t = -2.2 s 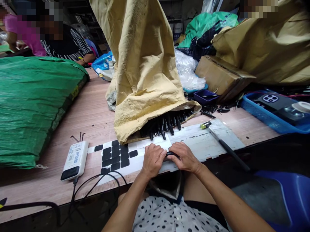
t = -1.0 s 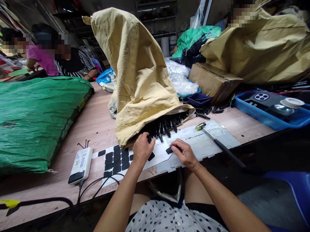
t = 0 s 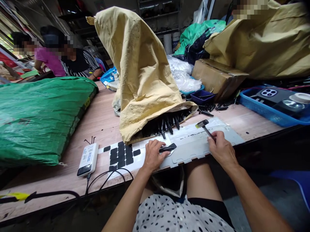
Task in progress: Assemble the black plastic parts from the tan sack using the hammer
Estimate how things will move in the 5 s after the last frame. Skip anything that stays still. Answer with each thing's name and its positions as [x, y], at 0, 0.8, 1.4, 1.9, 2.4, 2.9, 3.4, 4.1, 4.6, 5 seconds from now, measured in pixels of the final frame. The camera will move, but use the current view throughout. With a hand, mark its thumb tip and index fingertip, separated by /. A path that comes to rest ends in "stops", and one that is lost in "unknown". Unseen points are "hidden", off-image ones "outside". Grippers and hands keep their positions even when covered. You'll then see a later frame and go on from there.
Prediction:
small hammer with black grip: [216, 141] [183, 164] [204, 148] [216, 142] stops
right hand: [209, 137]/[211, 134] [177, 158]/[168, 148] [196, 143]/[193, 135] [193, 136]/[191, 131] [169, 152]/[170, 150] [169, 153]/[170, 154] [169, 155]/[171, 151] [170, 151]/[169, 149] [168, 152]/[169, 151] [167, 151]/[171, 154]

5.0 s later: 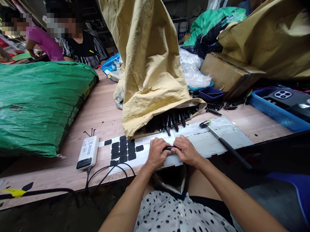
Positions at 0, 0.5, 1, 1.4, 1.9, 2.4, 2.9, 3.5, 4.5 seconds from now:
black plastic part: [169, 148] [171, 149] [171, 149] [171, 148] [180, 181] hidden hidden hidden hidden
black plastic part: [175, 126] [175, 126] [175, 126] [175, 126] [175, 126] [175, 126] [178, 128] [172, 144] [172, 144]
left hand: [172, 150]/[171, 148] [170, 149]/[171, 147] [171, 150]/[172, 148] [173, 150]/[172, 148] [181, 186]/[181, 183] [182, 159]/[183, 158] [178, 131]/[180, 128] [174, 146]/[173, 142] [172, 145]/[173, 141]
right hand: [173, 148]/[176, 152] [172, 155]/[174, 150] [171, 154]/[175, 151] [172, 151]/[172, 151] [183, 140]/[181, 145] [186, 138]/[182, 143] [188, 136]/[183, 141] [179, 140]/[175, 142] [179, 139]/[178, 145]

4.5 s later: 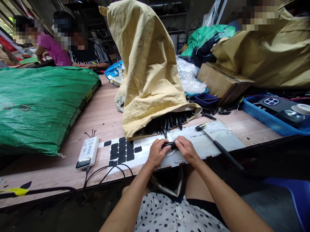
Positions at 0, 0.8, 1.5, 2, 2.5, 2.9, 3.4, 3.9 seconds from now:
left hand: [169, 146]/[170, 143] [168, 145]/[170, 147] [168, 147]/[170, 147] [167, 146]/[168, 147] [167, 145]/[169, 147] [167, 146]/[168, 147] [168, 145]/[169, 146] [167, 146]/[168, 150]
right hand: [176, 141]/[175, 147] [169, 148]/[171, 148] [171, 149]/[172, 148] [172, 147]/[170, 146] [171, 147]/[170, 148] [171, 149]/[171, 147] [172, 148]/[171, 145] [171, 148]/[173, 153]

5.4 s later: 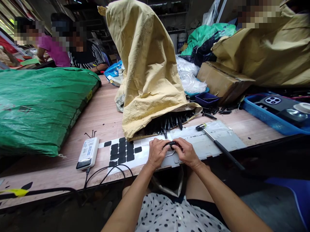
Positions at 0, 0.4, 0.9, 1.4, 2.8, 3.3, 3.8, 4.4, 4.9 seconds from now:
black plastic part: [170, 144] [171, 144] [170, 146] [170, 146] [169, 146] [168, 146] [185, 171] hidden hidden
left hand: [170, 145]/[172, 143] [169, 145]/[170, 144] [167, 148]/[169, 148] [171, 149]/[170, 144] [169, 149]/[169, 146] [169, 147]/[169, 145] [184, 175]/[184, 171] [179, 187]/[178, 185] [166, 133]/[162, 131]
right hand: [174, 146]/[172, 143] [172, 147]/[171, 146] [172, 147]/[176, 152] [206, 136]/[211, 130] [206, 139]/[204, 133] [208, 132]/[207, 128] stops

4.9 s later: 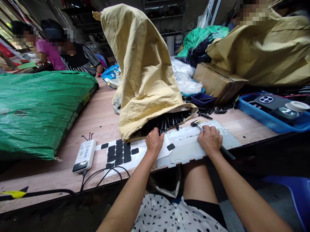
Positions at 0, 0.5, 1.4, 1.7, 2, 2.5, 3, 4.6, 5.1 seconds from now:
small hammer with black grip: [212, 139] [212, 139] [185, 160] [190, 156] [214, 145] [216, 143] stops
black plastic part: [160, 132] [160, 146] [159, 146] [160, 147] [160, 147] [163, 146] [162, 147] hidden hidden
left hand: [163, 134]/[159, 132] [161, 149]/[161, 145] [161, 149]/[161, 146] [161, 149]/[161, 146] [161, 149]/[161, 145] [160, 146]/[161, 146] [159, 147]/[160, 148] [166, 187]/[167, 182] unknown
right hand: [203, 131]/[204, 128] [203, 131]/[203, 128] [176, 151]/[167, 143] [180, 148]/[174, 140] [203, 136]/[199, 132] [166, 149]/[166, 146] [161, 149]/[165, 150] [186, 136]/[186, 137] [186, 136]/[186, 137]

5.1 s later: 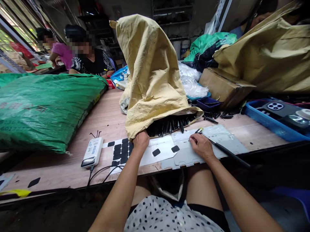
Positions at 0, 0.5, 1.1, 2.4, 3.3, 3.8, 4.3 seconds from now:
small hammer with black grip: [222, 148] [222, 148] [220, 150] [211, 150] [217, 144] stops
right hand: [191, 139]/[190, 140] [193, 138]/[192, 140] [208, 141]/[208, 140] [201, 141]/[197, 136] [206, 137]/[206, 134] stops

